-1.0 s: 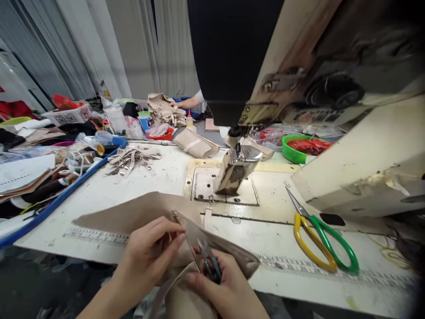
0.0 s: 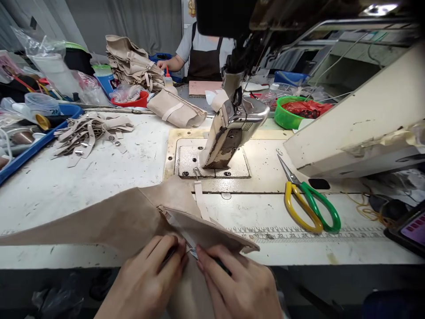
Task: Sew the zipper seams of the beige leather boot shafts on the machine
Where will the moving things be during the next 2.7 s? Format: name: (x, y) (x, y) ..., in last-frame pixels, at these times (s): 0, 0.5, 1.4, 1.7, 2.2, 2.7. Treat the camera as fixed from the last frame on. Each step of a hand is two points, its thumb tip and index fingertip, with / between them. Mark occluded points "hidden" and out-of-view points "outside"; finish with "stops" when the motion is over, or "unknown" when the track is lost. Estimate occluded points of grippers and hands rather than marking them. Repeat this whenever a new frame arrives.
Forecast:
small teal thread snips: (198, 254) (198, 254) (197, 254) (193, 250) (194, 249) (190, 247)
left hand: (174, 259)/(183, 258) (181, 258)/(184, 252) (174, 274)/(181, 255) (175, 267)/(182, 254) (176, 254)/(181, 246) (172, 245)/(176, 243)
right hand: (210, 263)/(196, 247) (206, 258)/(195, 247) (209, 256)/(198, 245) (205, 254)/(196, 245) (202, 253)/(192, 243) (199, 252)/(191, 241)

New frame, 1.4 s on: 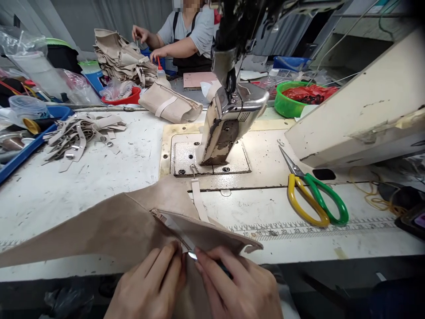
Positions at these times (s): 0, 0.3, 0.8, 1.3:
small teal thread snips: (196, 257) (192, 254) (192, 253) (188, 251)
left hand: (172, 280)/(181, 257) (172, 274)/(180, 258) (173, 260)/(178, 251) (170, 249)/(173, 247)
right hand: (209, 259)/(197, 248) (203, 259)/(195, 248) (201, 258)/(190, 246) (198, 256)/(189, 244)

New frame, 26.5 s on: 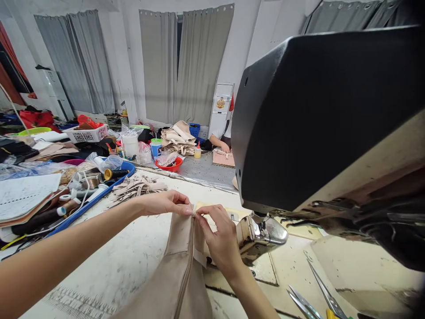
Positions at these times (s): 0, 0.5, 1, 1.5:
beige leather boot shaft with zipper: (178, 275) (176, 277) (182, 283) (181, 285)
left hand: (196, 212)/(188, 216) (199, 213)/(186, 218) (198, 214)/(186, 222) (199, 218)/(186, 226)
right hand: (199, 214)/(196, 217) (202, 226)/(190, 227) (200, 227)/(191, 227) (191, 227)/(201, 208)

